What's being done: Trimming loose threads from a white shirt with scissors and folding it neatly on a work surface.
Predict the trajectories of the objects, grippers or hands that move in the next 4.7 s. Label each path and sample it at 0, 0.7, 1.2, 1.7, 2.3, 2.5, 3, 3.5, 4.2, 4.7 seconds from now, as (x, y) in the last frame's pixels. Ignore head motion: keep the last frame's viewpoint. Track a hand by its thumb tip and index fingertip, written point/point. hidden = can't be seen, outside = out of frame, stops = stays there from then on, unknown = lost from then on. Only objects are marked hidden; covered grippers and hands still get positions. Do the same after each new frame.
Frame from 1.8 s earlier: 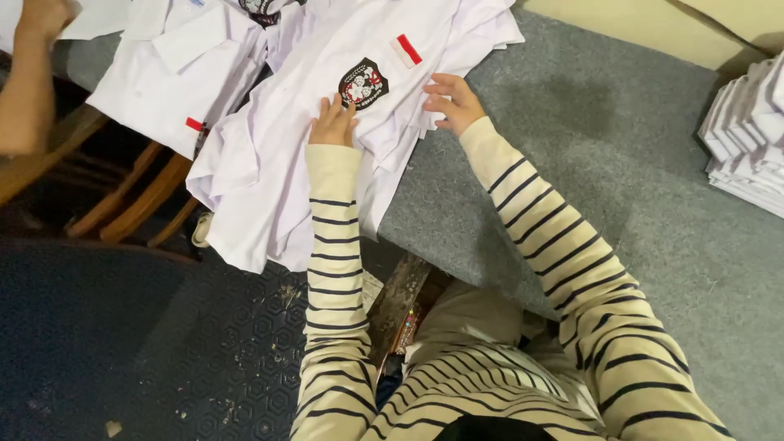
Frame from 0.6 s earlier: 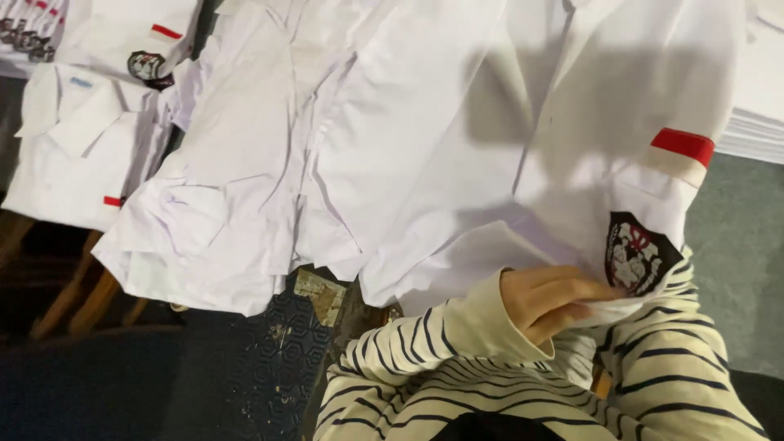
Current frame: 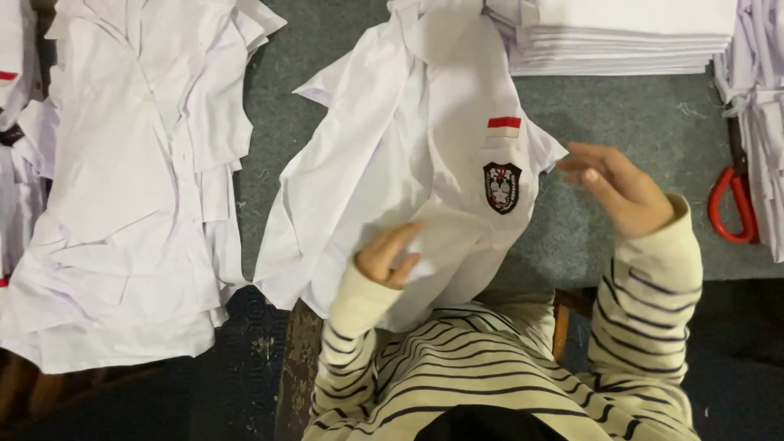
white shirt with crest and flag patches: (416, 165) (439, 179) (450, 183) (451, 189) (463, 210) (460, 219) (464, 217) (468, 218) (466, 208) (472, 186)
left hand: (420, 253)/(425, 223) (325, 285)/(324, 277) (362, 305)/(372, 294) (341, 269)/(330, 250) (309, 290)/(321, 294) (319, 290)/(314, 274) (395, 215)/(381, 194) (303, 224)/(300, 220) (373, 120)/(345, 117) (371, 82)/(367, 89)
right hand: (584, 178)/(571, 149) (547, 247)/(546, 247) (562, 276)/(578, 259) (567, 252)/(586, 235) (618, 293)/(619, 278) (620, 291)/(643, 259) (483, 240)/(490, 220) (649, 194)/(654, 194) (556, 145)/(568, 144) (590, 87)/(585, 99)

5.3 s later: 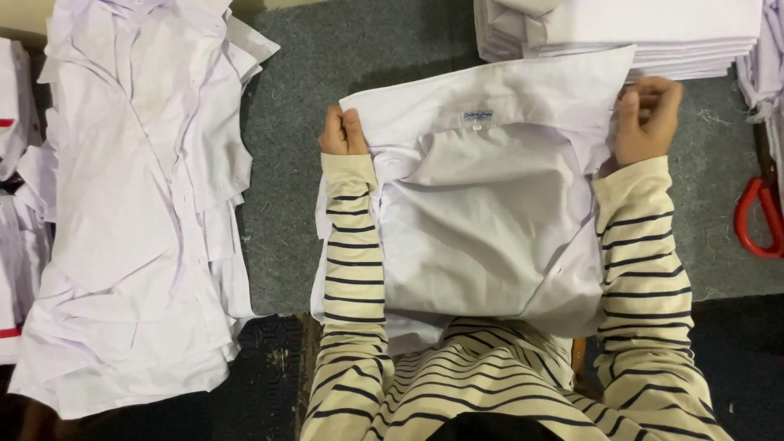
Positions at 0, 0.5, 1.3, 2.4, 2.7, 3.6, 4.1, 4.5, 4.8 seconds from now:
left hand: (350, 113)/(351, 128) (373, 125)/(366, 145) (345, 104)/(345, 132) (351, 103)/(352, 130) (349, 98)/(346, 126) (373, 111)/(329, 74) (536, 146)/(525, 122) (548, 124)/(533, 130) (544, 120)/(534, 129)
right hand: (631, 92)/(642, 85) (395, 150)/(379, 113) (584, 112)/(609, 108) (620, 85)/(626, 108) (624, 82)/(627, 107) (597, 94)/(607, 81) stops

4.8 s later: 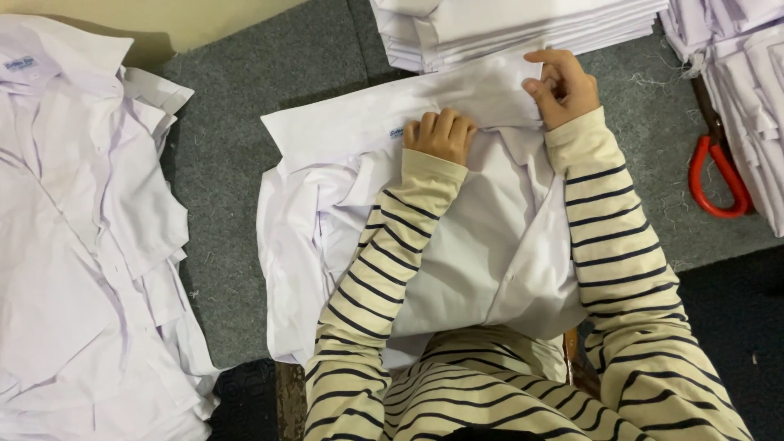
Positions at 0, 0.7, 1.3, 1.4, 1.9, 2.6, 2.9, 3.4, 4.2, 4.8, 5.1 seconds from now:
red-handled scissors: (717, 147) (710, 145) (699, 146) (697, 146) (693, 156) (706, 184) (682, 176) (578, 158) (568, 145) (561, 142) (560, 141)
right hand: (526, 78)/(529, 62) (722, 178)/(729, 162) (682, 185)/(710, 177) (684, 189)/(700, 182) (666, 194)/(744, 180) (657, 221)/(733, 201) (627, 217)/(689, 209) (573, 171)/(608, 155) (562, 156)/(595, 134) (554, 153)/(582, 128) (555, 153)/(581, 127)

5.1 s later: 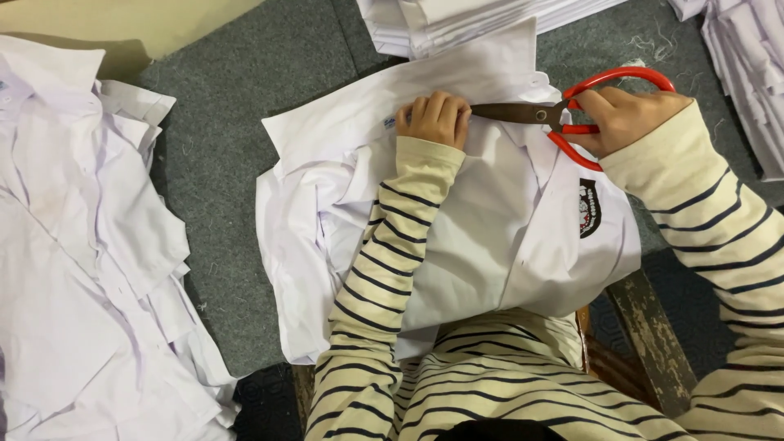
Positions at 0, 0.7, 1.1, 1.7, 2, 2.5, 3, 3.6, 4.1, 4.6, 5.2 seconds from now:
red-handled scissors: (561, 116) (561, 115) (553, 113) (614, 110) (670, 110) (668, 104) (654, 104) (681, 89) (680, 94) (682, 104) (682, 104)
left hand: (464, 107)/(460, 112) (465, 106)/(460, 112) (465, 106)/(460, 113) (432, 98)/(434, 95) (429, 102)/(430, 96) (190, 256)/(197, 249) (162, 303)/(172, 304) (166, 321)/(175, 336) (180, 320)/(154, 318) (258, 142)/(261, 141) (264, 135)/(264, 135)
right hand: (556, 129)/(582, 99) (550, 131)/(582, 97) (547, 130)/(578, 97) (603, 128)/(640, 98) (651, 130)/(693, 120) (641, 127)/(694, 126) (626, 126)/(679, 123) (670, 117)/(707, 106) (672, 111)/(721, 102) (526, 51)/(535, 57) (549, 45)/(551, 68)

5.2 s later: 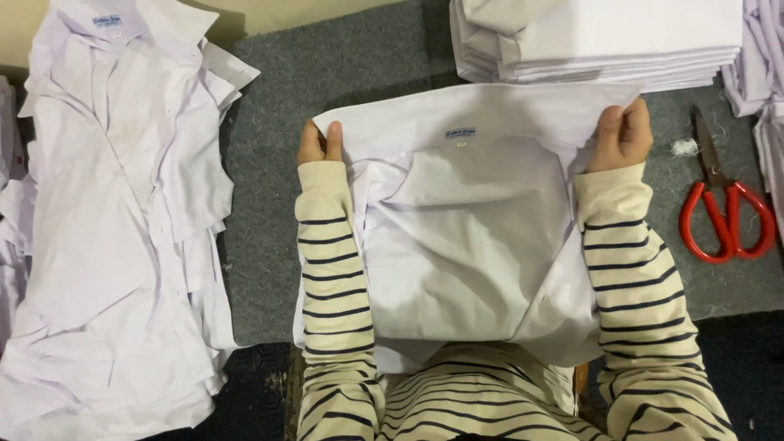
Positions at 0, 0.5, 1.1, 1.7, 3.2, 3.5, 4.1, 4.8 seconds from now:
left hand: (335, 125)/(331, 126) (352, 148)/(326, 133) (368, 165)/(351, 140) (365, 159)/(347, 141) (363, 160)/(347, 143) (363, 160)/(347, 144) (362, 160)/(347, 143) (357, 153)/(354, 146)
right hand: (617, 110)/(611, 131) (605, 119)/(624, 110) (594, 124)/(612, 105) (603, 121)/(622, 103) (612, 124)/(633, 102) (614, 124)/(632, 102) (618, 121)/(630, 104) (620, 117)/(620, 112)

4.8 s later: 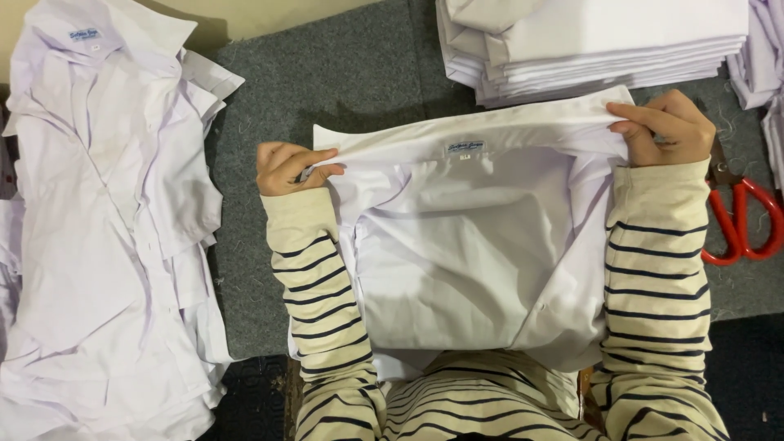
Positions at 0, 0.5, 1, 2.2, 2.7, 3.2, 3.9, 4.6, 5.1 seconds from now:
left hand: (338, 159)/(333, 153) (335, 153)/(334, 161) (333, 149)/(330, 158) (466, 141)/(455, 131) (460, 132)/(455, 134) (466, 136)/(457, 132) (450, 125)/(451, 133) (455, 125)/(453, 136) (445, 124)/(446, 133)
right hand: (613, 112)/(613, 106) (613, 113)/(611, 119) (600, 110)/(595, 127) (554, 149)/(586, 100) (459, 142)/(476, 130) (513, 139)/(533, 138) (549, 140)/(584, 116) (510, 131)/(541, 135) (612, 131)/(632, 142)

